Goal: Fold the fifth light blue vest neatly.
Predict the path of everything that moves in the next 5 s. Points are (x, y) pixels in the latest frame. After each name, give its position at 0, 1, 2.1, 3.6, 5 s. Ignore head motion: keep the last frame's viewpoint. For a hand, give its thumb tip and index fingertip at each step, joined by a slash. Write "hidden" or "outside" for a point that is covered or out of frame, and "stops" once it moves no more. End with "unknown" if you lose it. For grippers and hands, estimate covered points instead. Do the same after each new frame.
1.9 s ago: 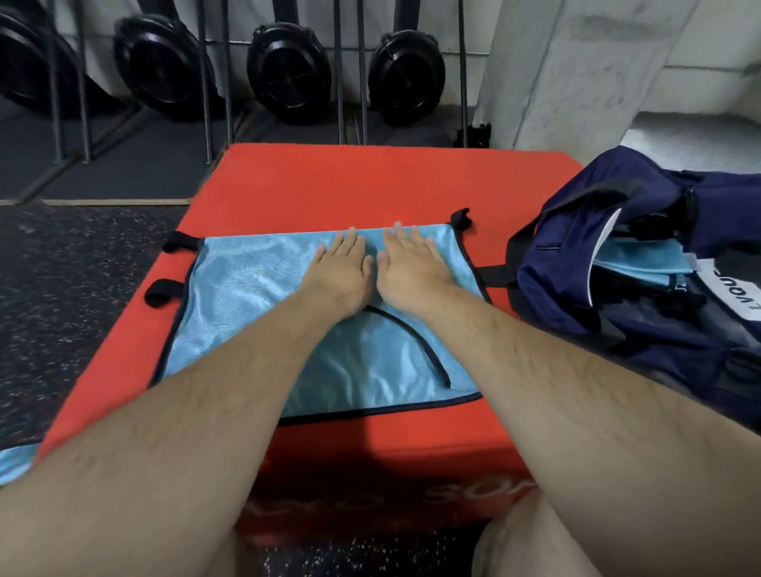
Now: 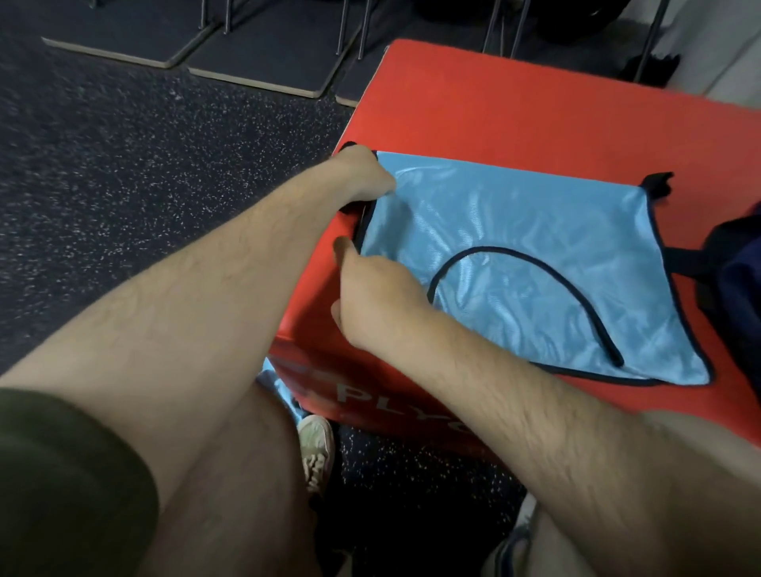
light blue vest with black trim: (511, 268) (474, 254) (517, 296) (493, 292) (504, 285)
left hand: (381, 185)/(373, 189) (358, 123)/(358, 107) (602, 205)/(598, 187) (514, 210)/(505, 205) (486, 236)/(477, 203)
right hand: (348, 296)/(341, 242) (326, 265)/(301, 226) (587, 348)/(585, 286) (524, 248)/(519, 205) (546, 256)/(561, 224)

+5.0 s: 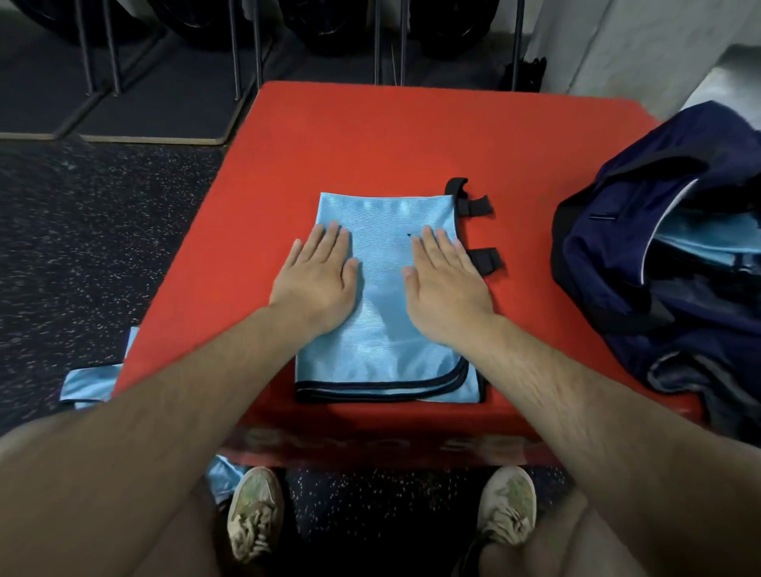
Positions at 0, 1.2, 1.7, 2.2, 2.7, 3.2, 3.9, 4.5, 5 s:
light blue vest with black trim: (383, 297) (391, 310) (386, 308) (389, 297) (391, 330) (390, 299) (397, 297) (400, 299) (391, 298)
left hand: (351, 256)/(342, 225) (381, 332)/(368, 286) (391, 442)/(413, 331) (395, 367)/(392, 357) (317, 356)/(323, 355) (342, 244)/(322, 260) (405, 291)/(402, 255) (381, 281)/(379, 245) (380, 284)/(379, 245)
right hand: (410, 264)/(422, 231) (413, 344)/(407, 303) (416, 391)/(416, 329) (439, 369)/(436, 351) (456, 368)/(492, 351) (450, 262)/(456, 247) (418, 291)/(418, 258) (422, 306)/(440, 267) (399, 308)/(431, 270)

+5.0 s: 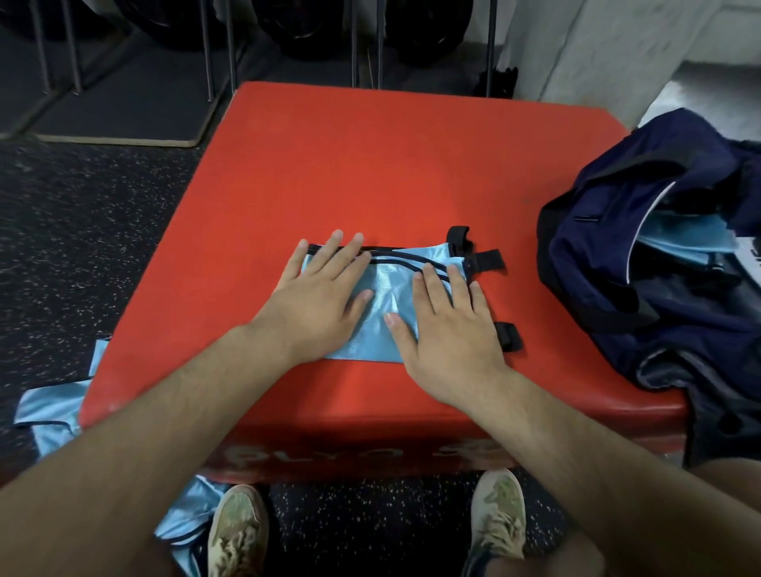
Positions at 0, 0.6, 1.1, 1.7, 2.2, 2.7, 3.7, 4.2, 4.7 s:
light blue vest with black trim: (383, 303) (388, 303) (378, 328) (380, 320) (381, 296) (390, 306) (384, 302) (392, 309) (382, 302)
left hand: (372, 289)/(369, 248) (375, 296)/(370, 253) (353, 316)/(329, 312) (375, 397)/(372, 365) (352, 346)/(350, 309) (368, 269)/(359, 242) (400, 354)/(383, 252) (396, 325)/(376, 291) (361, 335)/(365, 266)
right hand: (392, 313)/(421, 274) (390, 313)/(413, 270) (396, 303)/(423, 283) (378, 355)/(415, 350) (417, 324)/(447, 319) (419, 280)/(430, 287) (373, 306)/(381, 251) (392, 333)/(392, 287) (418, 325)/(405, 270)

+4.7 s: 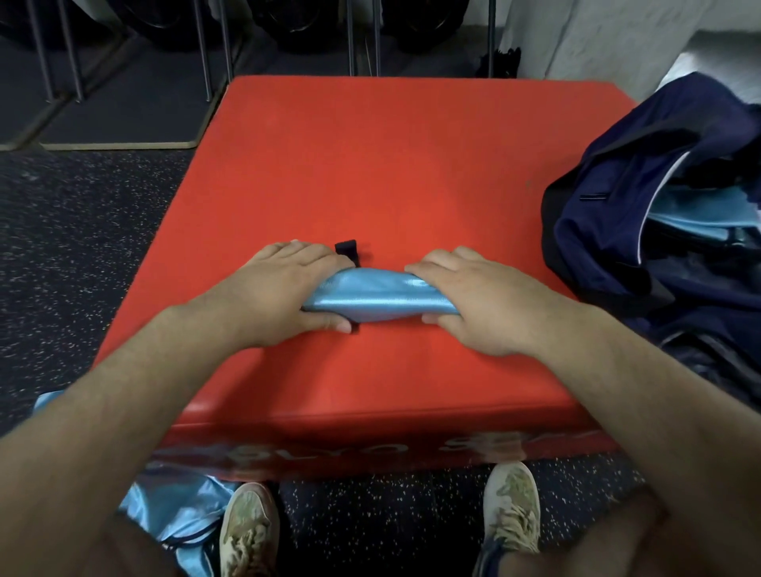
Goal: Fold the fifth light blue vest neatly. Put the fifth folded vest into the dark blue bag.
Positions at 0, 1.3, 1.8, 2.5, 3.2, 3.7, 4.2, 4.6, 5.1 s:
light blue vest with black trim: (378, 294) (410, 202) (495, 189) outside outside (752, 135) hidden hidden hidden
dark blue duffel bag: (660, 232) (660, 232) (660, 232) (660, 232) outside outside outside outside outside
left hand: (356, 328)/(360, 257) (407, 220)/(388, 216) (468, 186)/(469, 162) (688, 114)/(717, 56) (676, 138)/(700, 101) (693, 116)/(719, 64) (688, 117)/(713, 64) (671, 118)/(694, 71) (653, 139)/(670, 92)
right hand: (416, 316)/(402, 259) (403, 200)/(416, 190) (496, 210)/(489, 136) outside (756, 189)/outside (716, 137)/(758, 115) (678, 158)/(684, 138) (662, 137)/(673, 122) (626, 172)/(636, 142)

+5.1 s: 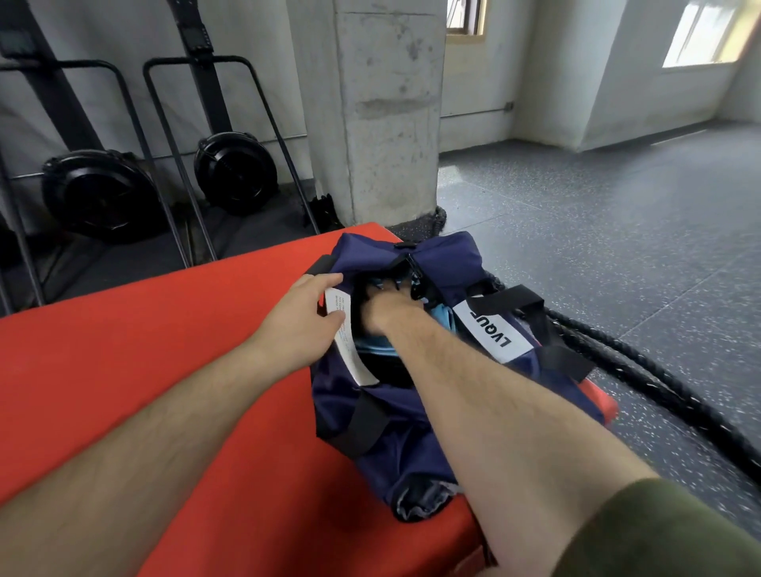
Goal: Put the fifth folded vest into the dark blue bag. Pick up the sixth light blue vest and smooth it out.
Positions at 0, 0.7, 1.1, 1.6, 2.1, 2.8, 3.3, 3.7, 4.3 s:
dark blue duffel bag: (440, 363) outside stops
left hand: (338, 308)/(338, 270) outside unknown
right hand: (365, 314)/(369, 285) outside unknown

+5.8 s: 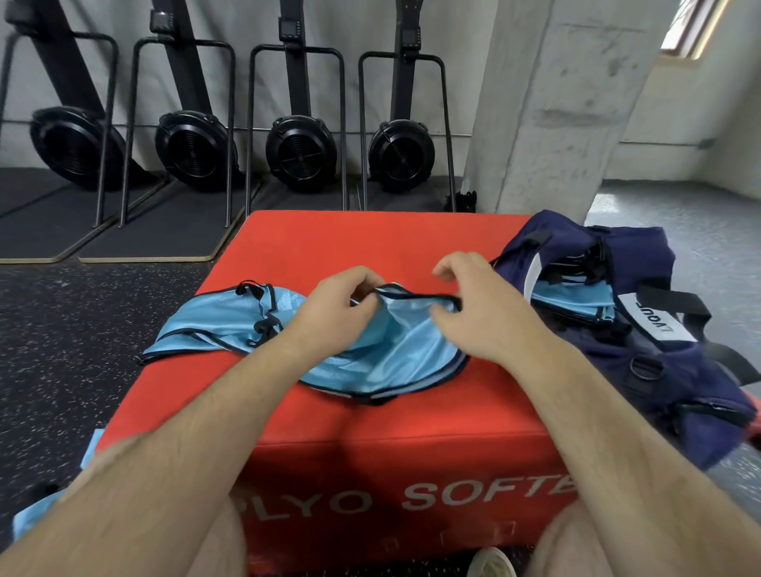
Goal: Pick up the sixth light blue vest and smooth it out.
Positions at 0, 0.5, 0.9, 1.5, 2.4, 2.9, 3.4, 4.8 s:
light blue vest with black trim: (351, 349) (368, 353) (367, 325) (319, 258) (316, 285) (319, 314) (332, 308) (330, 144)
left hand: (373, 295)/(386, 295) (372, 333)/(367, 330) (335, 237)/(340, 245) (213, 146)/(235, 142) (200, 124)/(187, 133) (225, 152)/(180, 145) (214, 193)/(160, 150) (149, 103)/(168, 87)
right hand: (431, 303)/(433, 276) (459, 297)/(440, 298) (467, 298)/(467, 294) (492, 177)/(482, 173) (500, 136)/(485, 142) (477, 154)/(486, 154) (524, 174)/(504, 171) (484, 135)/(463, 111)

